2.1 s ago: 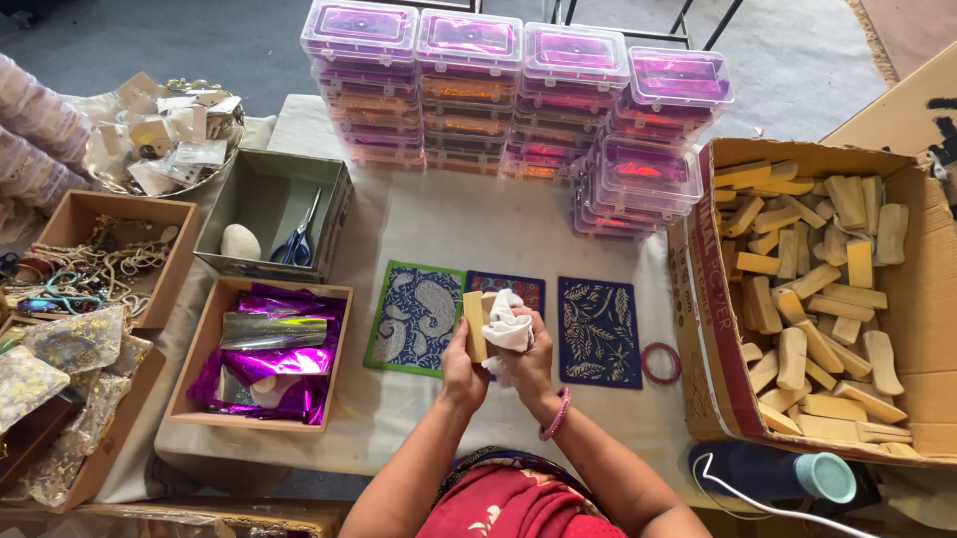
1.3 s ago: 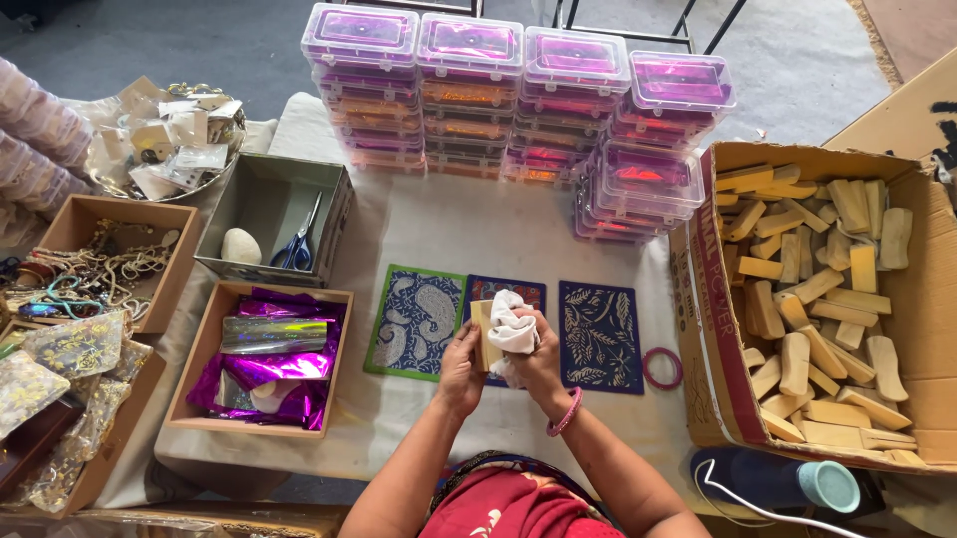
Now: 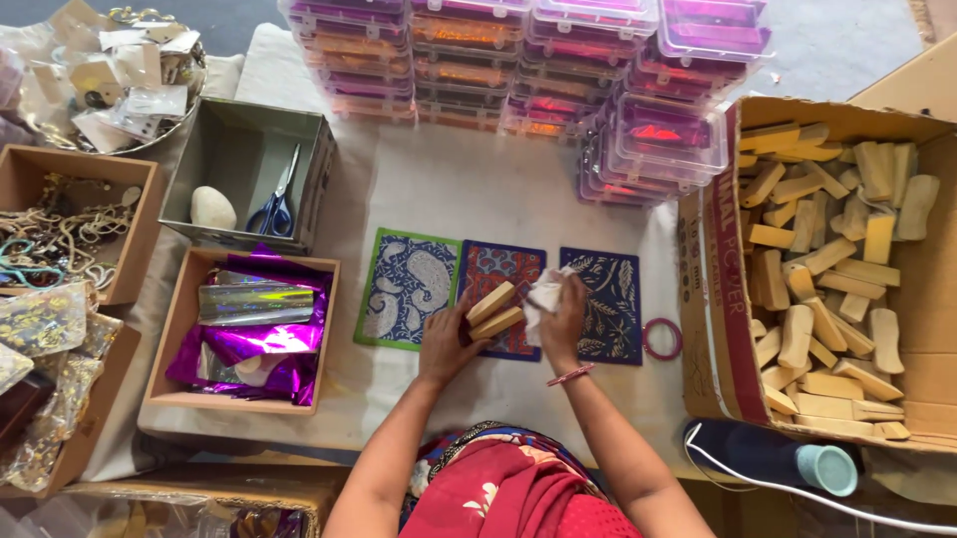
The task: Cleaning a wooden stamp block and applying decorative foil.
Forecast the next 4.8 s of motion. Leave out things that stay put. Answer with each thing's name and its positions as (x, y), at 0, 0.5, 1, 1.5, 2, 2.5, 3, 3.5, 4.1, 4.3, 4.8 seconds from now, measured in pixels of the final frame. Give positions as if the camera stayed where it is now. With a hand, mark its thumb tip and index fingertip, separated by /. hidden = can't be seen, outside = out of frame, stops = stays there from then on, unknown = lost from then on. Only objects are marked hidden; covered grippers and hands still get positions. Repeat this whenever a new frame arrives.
white cleaning cloth: (544, 296) (491, 316) (500, 309) (467, 313) (514, 300) (502, 301) (507, 291) (538, 288) (547, 282) (505, 301) (521, 298)
pair of pale wooden blocks: (495, 311) (484, 312) (473, 312) (482, 312) (490, 311) (485, 329) (484, 317) (495, 310) (504, 321) (498, 341) (495, 324)
left hand: (488, 346)/(464, 291) (475, 343)/(467, 294) (476, 337)/(463, 293) (464, 340)/(449, 295) (486, 329)/(482, 295) (487, 310)/(502, 309) (490, 332)/(466, 283) (489, 330)/(479, 301) (483, 323)/(499, 324) (492, 325)/(506, 326) (480, 314)/(493, 305)
right hand: (530, 298)/(550, 274) (476, 339)/(472, 313) (502, 325)/(497, 300) (472, 334)/(458, 304) (530, 320)/(516, 296) (501, 306)/(499, 288) (508, 315)/(506, 285) (550, 294)/(542, 268) (546, 279)/(546, 267) (495, 314)/(499, 296) (519, 299)/(520, 280)

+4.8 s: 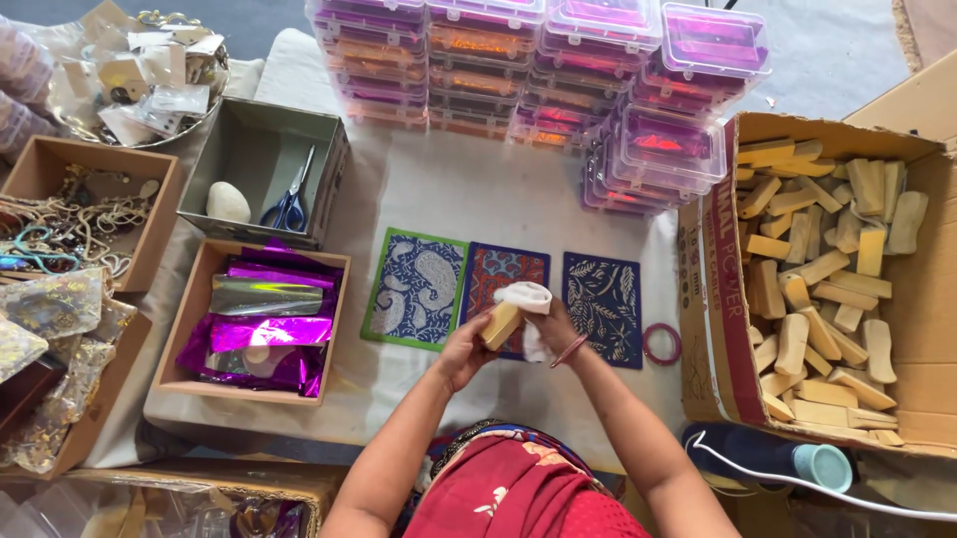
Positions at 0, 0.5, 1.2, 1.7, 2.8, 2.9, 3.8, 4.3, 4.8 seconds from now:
white cleaning cloth: (525, 302) (511, 215) stops
pair of pale wooden blocks: (501, 324) (493, 320) (489, 313) (489, 313) (489, 313) (489, 313) (489, 313) (515, 309) (466, 335)
purple and silver foil sheet: (266, 296) (266, 296) (266, 296) (273, 295) (301, 263) (320, 249) (464, 260) (449, 281) (471, 285)
left hand: (486, 316)/(498, 307) (488, 339)/(484, 302) (327, 324)/(309, 309) (330, 322)/(312, 308) (326, 298)/(293, 279) (329, 301)/(293, 282) (426, 298)/(436, 278) (497, 332)/(470, 325) (461, 330)/(474, 291)
right hand: (523, 301)/(524, 283) (511, 263)/(516, 187) (322, 310)/(312, 284) (327, 282)/(323, 278) (346, 237)/(350, 243) (365, 222)/(367, 225) (499, 285)/(511, 269) (517, 327)/(525, 298) (475, 356)/(469, 329)

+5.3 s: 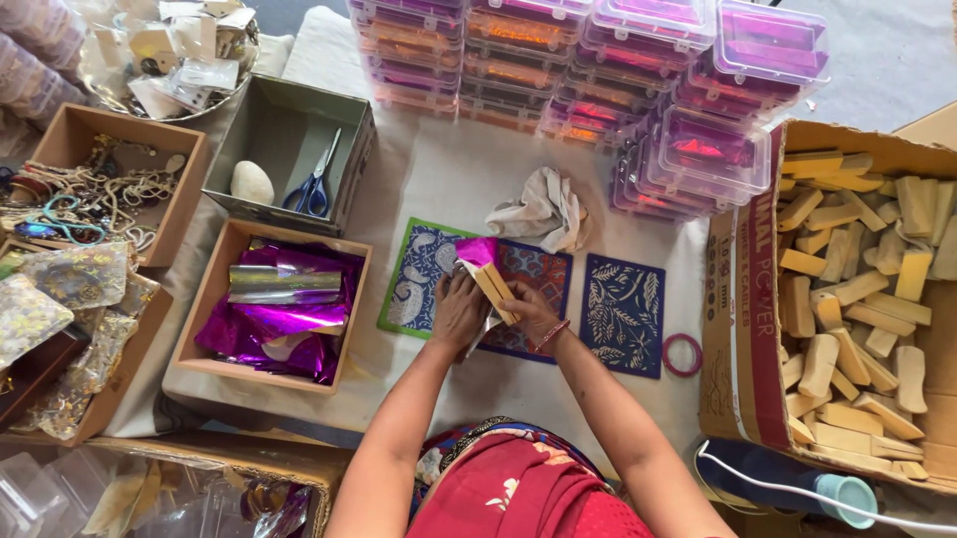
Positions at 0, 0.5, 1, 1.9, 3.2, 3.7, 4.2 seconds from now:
pair of pale wooden blocks: (495, 290) (535, 295) (500, 307) (519, 322) hidden hidden hidden
purple and silver foil sheet: (478, 275) (500, 293) (502, 285) (509, 291) (512, 287) (510, 280) (521, 301)
left hand: (488, 296)/(486, 279) (508, 309)/(503, 274) (509, 327)/(497, 275) (505, 339)/(510, 307) (503, 307)/(498, 307) (522, 325)/(512, 300) (503, 338)/(516, 321)
right hand: (503, 301)/(499, 287) (543, 302)/(531, 288) (497, 328)/(506, 301) (535, 356)/(540, 321) (527, 327)/(518, 308) (525, 319)/(511, 296) (528, 333)/(514, 315)

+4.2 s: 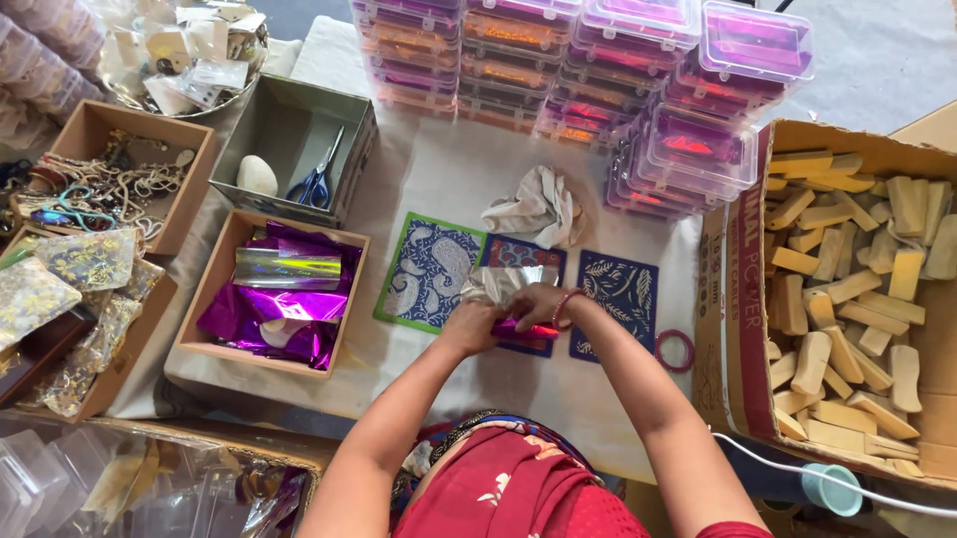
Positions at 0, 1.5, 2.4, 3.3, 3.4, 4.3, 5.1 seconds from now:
left hand: (493, 334)/(506, 317) (504, 338)/(505, 312) (504, 293)/(505, 282) (499, 293)/(511, 263) (494, 296)/(508, 280) (493, 308)/(493, 291) (508, 323)/(508, 303)
right hand: (519, 330)/(506, 313) (534, 333)/(538, 317) (529, 291)/(517, 275) (529, 297)/(518, 274) (528, 299)/(515, 280) (569, 296)/(564, 290) (521, 321)/(514, 298)

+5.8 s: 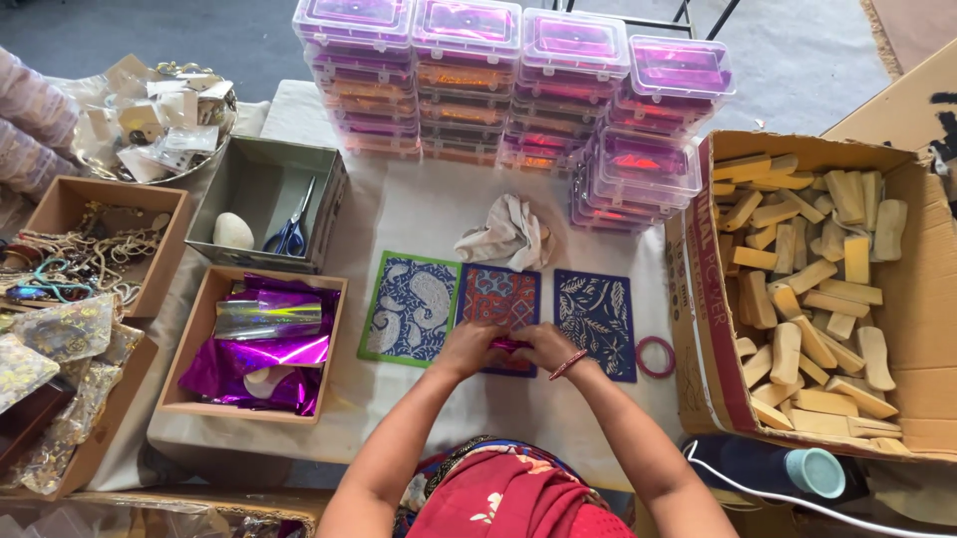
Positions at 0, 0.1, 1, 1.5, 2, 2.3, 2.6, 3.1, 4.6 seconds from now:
purple and silver foil sheet: (507, 345) (509, 347) (589, 271) (635, 249) (644, 167) (641, 170) (640, 168) hidden hidden
clear plastic box lid: (649, 164) (649, 164) (649, 164) (648, 171) (666, 130) (666, 137) (665, 138) (655, 156) (627, 145)
left hand: (504, 355)/(507, 336) (503, 351)/(506, 337) (571, 251)/(564, 236) (600, 157)/(581, 162) (638, 120)/(616, 114) (633, 137)/(623, 136) (635, 148)/(624, 140) (629, 167)/(622, 142) (241, 359)/(232, 358)
right hand: (515, 355)/(508, 339) (516, 355)/(506, 339) (600, 283)/(608, 267) (653, 270)/(656, 251) (659, 177)/(662, 159) (657, 183)/(652, 167) (651, 182)/(645, 167) (674, 172)/(698, 184) (526, 307)/(529, 292)

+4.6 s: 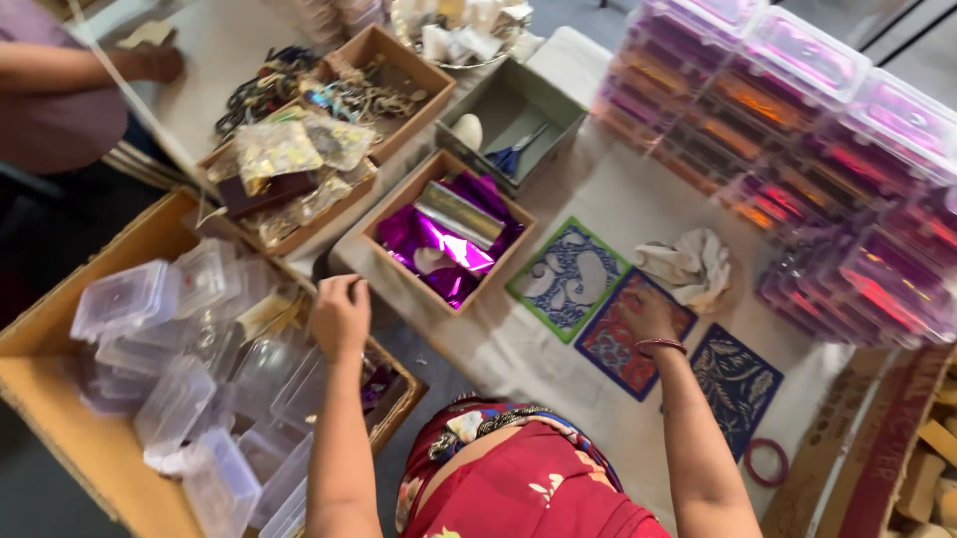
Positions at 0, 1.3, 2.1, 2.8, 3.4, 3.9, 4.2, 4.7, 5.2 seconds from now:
white cleaning cloth: (688, 269) (688, 269) (688, 269) (688, 269) (575, 228) (595, 268) (560, 267) (564, 271) (572, 281)
pale wooden block: hidden hidden (883, 296) (548, 283) (518, 287) (554, 314) hidden hidden hidden
pale contoured wooden block: hidden hidden outside (589, 254) (583, 270) (583, 270) hidden hidden hidden
left hand: (363, 280)/(355, 278) (536, 347)/(525, 284) (539, 349)/(539, 281) (543, 259)/(548, 261) (519, 267)/(517, 258) (570, 283)/(579, 301) (564, 272)/(581, 280) (561, 274)/(575, 278) (555, 267)/(578, 278)
right hand: (618, 306)/(623, 291) (893, 313)/(903, 319) (878, 288)/(882, 285) (557, 271)/(564, 256) (556, 259)/(571, 260) (600, 245)/(595, 250) (584, 269)/(581, 248) (562, 277)/(572, 255) (559, 282)/(568, 263)

